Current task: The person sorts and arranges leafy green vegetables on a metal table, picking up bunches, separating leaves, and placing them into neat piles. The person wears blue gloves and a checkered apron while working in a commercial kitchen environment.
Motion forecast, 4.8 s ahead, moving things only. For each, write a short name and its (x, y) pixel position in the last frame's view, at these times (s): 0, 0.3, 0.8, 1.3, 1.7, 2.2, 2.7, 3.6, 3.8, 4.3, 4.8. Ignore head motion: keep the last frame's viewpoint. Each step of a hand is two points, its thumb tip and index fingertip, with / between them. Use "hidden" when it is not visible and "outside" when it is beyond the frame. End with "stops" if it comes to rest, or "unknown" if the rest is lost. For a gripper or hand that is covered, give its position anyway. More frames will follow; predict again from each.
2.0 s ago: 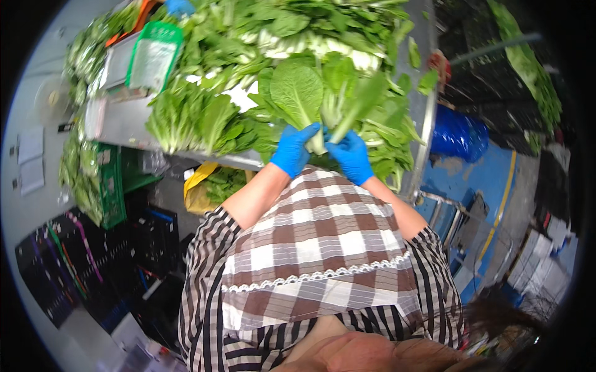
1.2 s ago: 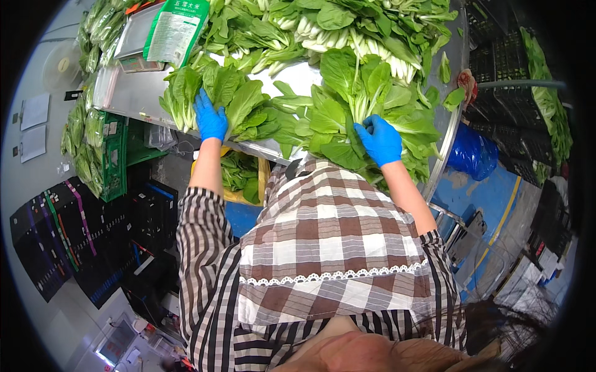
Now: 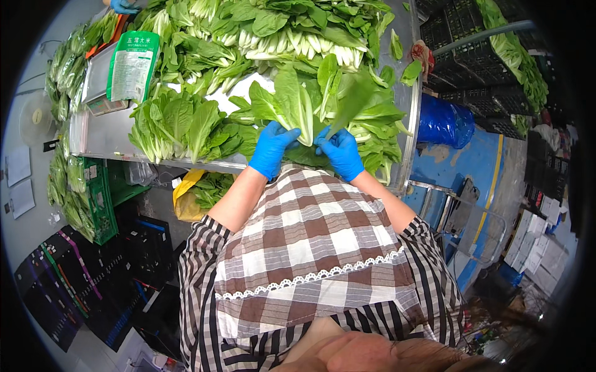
white-stemmed bok choy bunch: (291, 110) (293, 111) (269, 115) (288, 90) (303, 95) (301, 105) (247, 120) (240, 124) (240, 123) (246, 122) (246, 124)
pale-stalked outer leaf: (352, 102) (358, 143) hidden hidden hidden hidden hidden hidden hidden hidden hidden
slender bok choy sprig: (328, 82) (328, 82) (328, 82) (328, 82) (336, 87) (342, 93) hidden hidden hidden hidden hidden
left hand: (298, 130)/(295, 123) (297, 140)/(299, 125) (284, 130)/(288, 123) (309, 110)/(313, 100) (320, 115)/(323, 111) (300, 123)/(302, 120) (262, 135)/(268, 132) stops
right hand: (318, 140)/(319, 136) (310, 144)/(309, 136) (316, 135)/(310, 135) (335, 123)/(340, 116) (321, 125)/(328, 114) (321, 133)/(320, 123) (299, 64)/(305, 60) (287, 54)/(282, 57) (290, 49)/(284, 50) (284, 38)/(278, 44) (278, 47)/(277, 58)

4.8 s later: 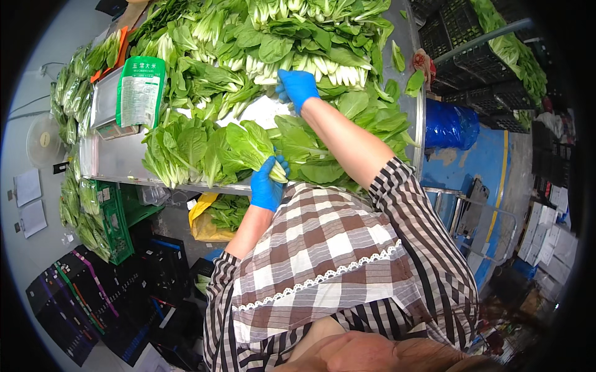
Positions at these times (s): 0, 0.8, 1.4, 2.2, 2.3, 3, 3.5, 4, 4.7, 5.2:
white-stemmed bok choy bunch: (253, 149) (273, 132) (260, 135) (251, 135) (253, 133) (251, 138) (196, 141) (193, 143) stops
small bok choy sprig: hidden hidden hidden (291, 84) (293, 98) hidden hidden hidden hidden hidden
left hand: (270, 158)/(273, 152) (289, 149)/(287, 136) (280, 148)/(279, 136) (270, 144)/(270, 138) (274, 140)/(274, 134) (261, 148)/(265, 137) (216, 163)/(185, 148) (210, 172)/(185, 152) (211, 166)/(209, 150) (222, 169)/(217, 154)
right hand: (278, 72)/(278, 82) (294, 162)/(300, 152) (298, 117)/(300, 109) (292, 104)/(292, 110) (297, 126)/(300, 128) (310, 147)/(310, 141) (315, 115)/(316, 107) (322, 74)/(337, 67) (317, 66)/(330, 66) (322, 62)/(325, 63)

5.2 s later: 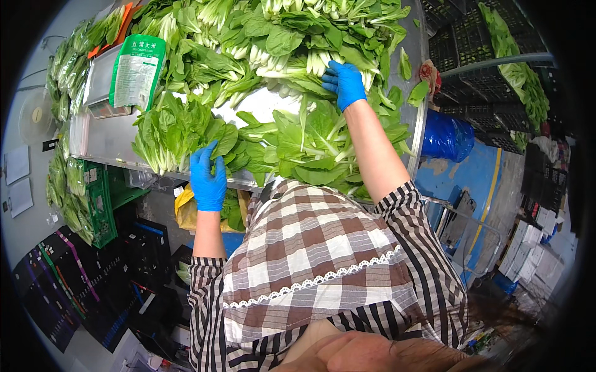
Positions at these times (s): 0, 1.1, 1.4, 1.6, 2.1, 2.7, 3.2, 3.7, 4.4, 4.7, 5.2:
fanned bok choy bunch: (328, 58) (302, 110) (280, 122) (270, 129) (274, 119) (269, 120) (267, 122) (264, 123) (272, 119) (257, 126) (254, 126)
narrow green leaves: hidden hidden hidden hidden hidden hidden hidden (318, 116) (326, 112) (302, 109) (318, 117)
left hand: (217, 159)/(214, 142) (293, 135)/(294, 129) (275, 148)/(273, 141) (269, 151)/(266, 145) (266, 142)/(263, 133) (285, 143)/(277, 132) (281, 140)/(275, 133) (281, 141)/(274, 131) (279, 137)/(283, 132) stops
right hand: (332, 60)/(333, 62) (302, 145)/(299, 149) (290, 153)/(288, 152) (283, 166)/(278, 158) (286, 160)/(283, 153) (291, 156)/(298, 151) (296, 151)/(299, 141) (298, 150)/(296, 143) (295, 152)/(303, 140) (293, 156)/(297, 145) (304, 146)/(304, 142)

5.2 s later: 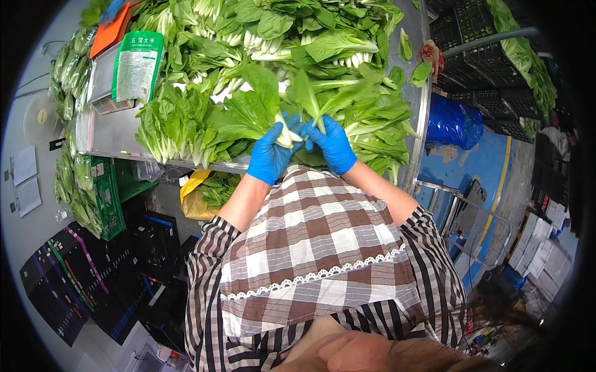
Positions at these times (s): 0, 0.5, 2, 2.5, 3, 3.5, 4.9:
fanned bok choy bunch: (256, 112) (256, 104) (257, 112) (256, 112) (257, 110) (216, 107) (156, 121)
large bok choy head: (340, 45) (340, 45) (294, 89) (280, 92) (281, 91) (223, 89) hidden
left hand: (278, 123)/(286, 113) (279, 126)/(278, 116) (287, 125)/(293, 116) (279, 121)/(293, 114) (288, 125)/(293, 115) (252, 125)/(240, 114) (160, 148)/(147, 135)
right hand: (308, 130)/(308, 126) (366, 61)/(373, 51) (302, 141)/(308, 134) (300, 138)/(305, 129) (297, 141)/(300, 126) (304, 140)/(301, 127) (315, 54)/(344, 39)

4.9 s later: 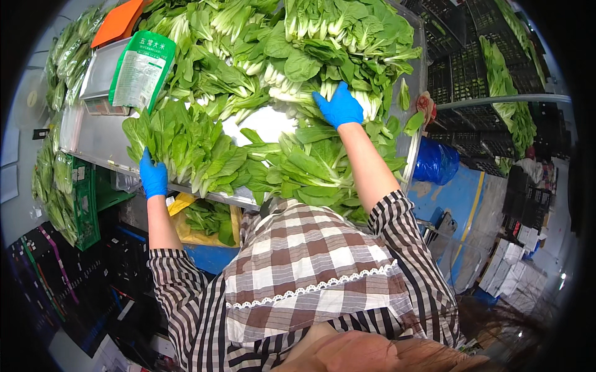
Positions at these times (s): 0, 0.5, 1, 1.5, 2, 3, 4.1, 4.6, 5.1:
light green bok choy bunch: (331, 82) (338, 82) (307, 132) (301, 133) (305, 127) (314, 129) (290, 131) (280, 137) (270, 137)
left hand: (158, 162)/(147, 147) (176, 155)/(163, 138) (311, 159)/(312, 157) (288, 155)/(285, 150) (295, 154)/(292, 138) (291, 155)/(293, 149) (304, 161)/(300, 147) (299, 159)/(296, 151) (290, 151)/(287, 146)
right hand: (317, 97)/(343, 86) (330, 101)/(343, 88) (315, 159)/(312, 153) (321, 157)/(312, 151) (317, 158)/(315, 149) (324, 150)/(320, 145) (302, 173)/(308, 149) (307, 169)/(307, 156) (315, 163)/(313, 161)

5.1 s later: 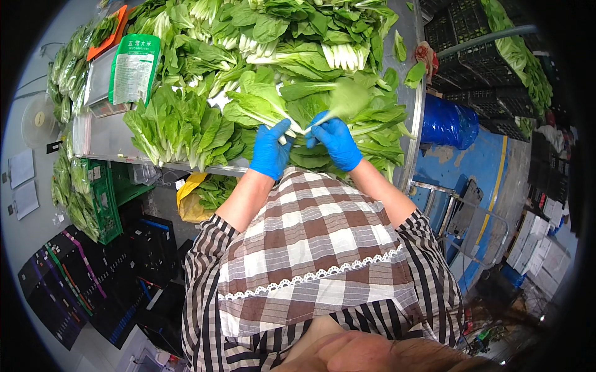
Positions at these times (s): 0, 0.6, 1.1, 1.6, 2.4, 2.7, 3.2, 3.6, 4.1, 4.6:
light green bok choy bunch: (261, 107) (252, 104) (267, 105) (268, 104) (265, 106) (263, 108) (249, 110) (266, 110) (241, 115) (245, 111)
large leafy bok choy bunch: (346, 49) (345, 49) (343, 50) (344, 48) (322, 83) (327, 85) (326, 86) (334, 84) (335, 83) (319, 85)
left hand: (285, 120)/(281, 114) (279, 123)/(280, 115) (292, 127)/(294, 121) (294, 126)/(295, 123) (290, 124)/(291, 117) (289, 125)/(289, 117) (278, 124)/(276, 117) (294, 128)/(294, 121) (270, 126)/(266, 120) (276, 124)/(271, 115)
right hand: (314, 129)/(312, 127) (339, 66)/(363, 53) (334, 72)/(356, 52) (342, 68)/(355, 52) (340, 112)/(346, 84) (330, 125)/(336, 111) (329, 117)/(331, 119) (304, 138)/(300, 140) (316, 128)/(324, 121) (325, 120)/(321, 122)

